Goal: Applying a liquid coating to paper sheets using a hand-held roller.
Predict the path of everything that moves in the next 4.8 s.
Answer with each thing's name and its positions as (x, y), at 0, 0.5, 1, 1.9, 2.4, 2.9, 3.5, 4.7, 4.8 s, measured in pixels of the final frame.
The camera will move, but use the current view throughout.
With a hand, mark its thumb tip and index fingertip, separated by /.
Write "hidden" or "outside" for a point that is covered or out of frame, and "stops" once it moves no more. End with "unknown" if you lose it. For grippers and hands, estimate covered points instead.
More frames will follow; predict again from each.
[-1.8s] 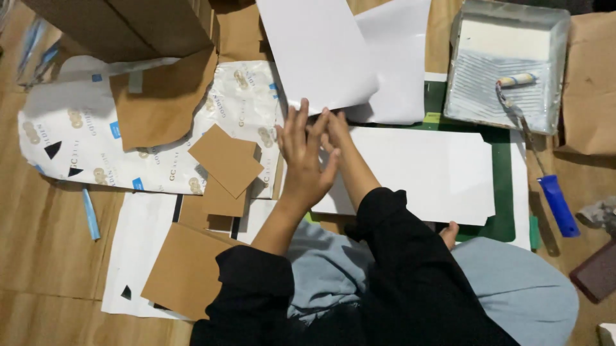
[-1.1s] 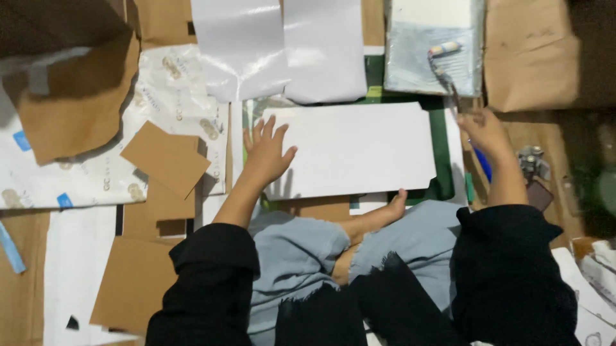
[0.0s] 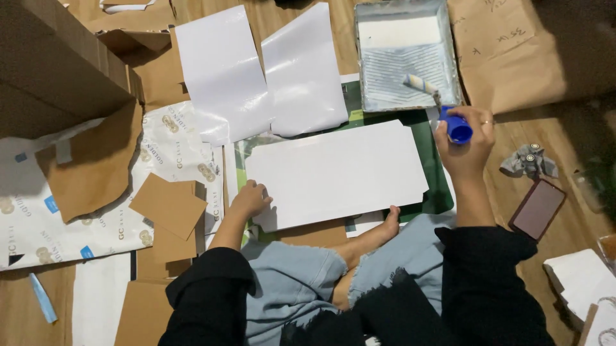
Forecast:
paint roller with blue handle: (446, 112) (440, 68) (417, 64) (437, 88) (407, 94) (392, 98) (412, 116) (398, 102) (405, 93)
right hand: (441, 121)/(451, 113) (431, 96)/(435, 89) (422, 96)/(421, 89) (439, 110)/(441, 105) (397, 124)/(399, 117) (394, 125)/(396, 117) (421, 129)/(423, 122) (395, 130)/(399, 118) (405, 121)/(409, 108)

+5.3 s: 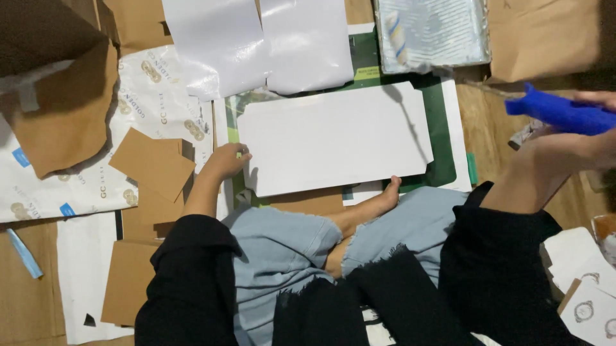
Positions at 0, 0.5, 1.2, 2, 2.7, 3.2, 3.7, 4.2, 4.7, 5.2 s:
paint roller with blue handle: (515, 104) (470, 114) (501, 106) (395, 73) (611, 83) (444, 132) (406, 163) (491, 158) (512, 158) outside
left hand: (249, 154)/(246, 149) (251, 160)/(246, 162) (251, 166)/(248, 165) (247, 167)/(247, 167) (245, 165)/(247, 162) stops
right hand: outside/(590, 105) (510, 65)/(518, 72) (542, 62)/(532, 84) (428, 33)/(425, 49) outside (468, 95)/(479, 103) (432, 129)/(448, 131) (535, 126)/(536, 139) (548, 128)/(560, 135) outside

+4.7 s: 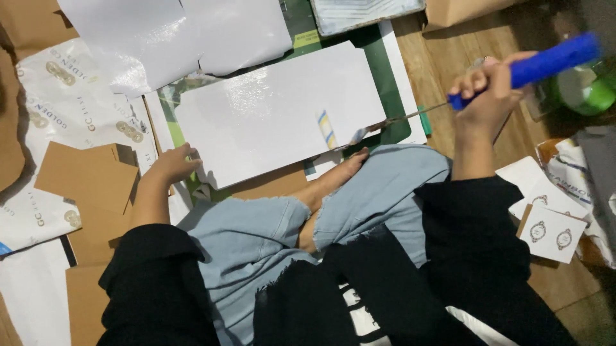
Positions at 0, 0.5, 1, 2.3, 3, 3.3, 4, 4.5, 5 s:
paint roller with blue handle: (455, 101) (551, 67) (460, 49) (524, 79) (405, 122) (299, 128) (352, 123) (315, 123) (266, 122)
left hand: (198, 160)/(195, 154) (196, 159)/(194, 153) (195, 159)/(194, 154) (195, 156)/(195, 149) (196, 153)/(197, 147) (148, 129)/(150, 118) (114, 128)/(118, 115) (104, 130)/(105, 117) (99, 128)/(101, 116)
right hand: (483, 64)/(495, 69) (604, 24)/(588, 43) outside/(494, 11) (571, 48)/(559, 57) (434, 83)/(444, 89) (310, 88)/(325, 89) (364, 83)/(376, 84) (326, 85)/(339, 87) (269, 77)/(282, 76)

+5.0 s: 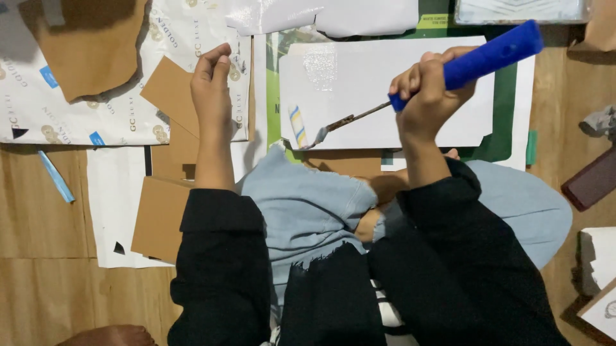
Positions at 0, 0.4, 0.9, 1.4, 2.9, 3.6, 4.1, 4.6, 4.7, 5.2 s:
paint roller with blue handle: (396, 102) (400, 68) (381, 47) (372, 27) outside outside (493, 21) outside outside (605, 134)
left hand: (224, 58)/(228, 48) (220, 60)/(224, 48) (225, 61)/(227, 50) (252, 67)/(252, 57) (262, 71)/(260, 62) (268, 91)/(262, 81) (270, 102)/(262, 93) (267, 101)/(259, 92) (266, 100)/(258, 91) (276, 101)/(269, 94)
right hand: (421, 55)/(440, 59) (424, 15)/(444, 22) outside/(423, 3) outside outside outside outside unknown

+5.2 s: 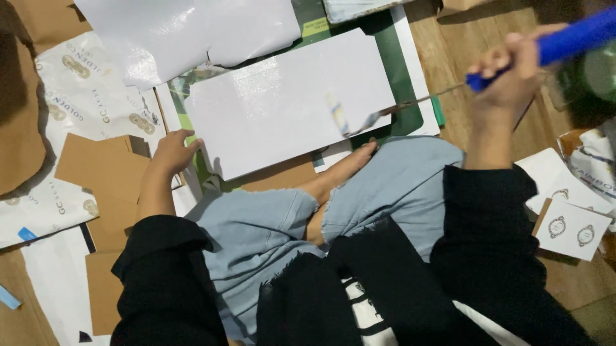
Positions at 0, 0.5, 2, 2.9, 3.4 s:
paint roller with blue handle: (474, 82) (500, 92) (438, 46) stops
white sheet with notched corners: (290, 104) (290, 104) (292, 106) (303, 107) (296, 108)
left hand: (198, 139)/(192, 133) (194, 142)/(186, 137) (197, 129)/(187, 131) (231, 122)/(206, 104) (207, 124)/(194, 114)
right hand: (503, 41)/(516, 39) (540, 55)/(548, 64) (387, 48)/(395, 54) (374, 61)/(389, 54) (371, 63)/(385, 54)

